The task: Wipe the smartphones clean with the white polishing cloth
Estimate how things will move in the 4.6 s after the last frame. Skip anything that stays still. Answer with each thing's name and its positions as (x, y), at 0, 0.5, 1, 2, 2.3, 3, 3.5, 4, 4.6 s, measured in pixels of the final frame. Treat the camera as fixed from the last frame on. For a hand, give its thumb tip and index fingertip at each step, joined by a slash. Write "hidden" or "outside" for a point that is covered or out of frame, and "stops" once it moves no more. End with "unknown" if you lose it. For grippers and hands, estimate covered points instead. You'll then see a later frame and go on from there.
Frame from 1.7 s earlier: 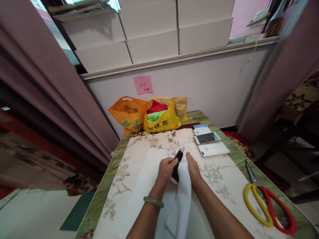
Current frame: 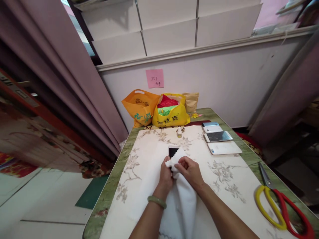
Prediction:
white smartphone with black screen: (173, 159) (178, 160) (182, 159) (183, 165) (179, 160) (178, 160) (173, 160) stops
white polishing cloth: (183, 198) (189, 196) (193, 197) (191, 199) (189, 202) (190, 194) (184, 198) (183, 193) (185, 196)
left hand: (172, 158)/(172, 163) (174, 155)/(176, 156) (179, 154)/(179, 153) (178, 156)/(181, 158) (175, 154)/(179, 156) (171, 154)/(176, 154) (166, 153)/(176, 152) (162, 152)/(175, 151) (162, 152)/(175, 151)
right hand: (178, 164)/(181, 164) (186, 155)/(187, 156) (196, 152)/(190, 160) (186, 151)/(187, 158) (184, 157)/(187, 160) (197, 154)/(196, 161) (189, 156)/(185, 156) (173, 163)/(174, 150) (179, 164)/(180, 149)

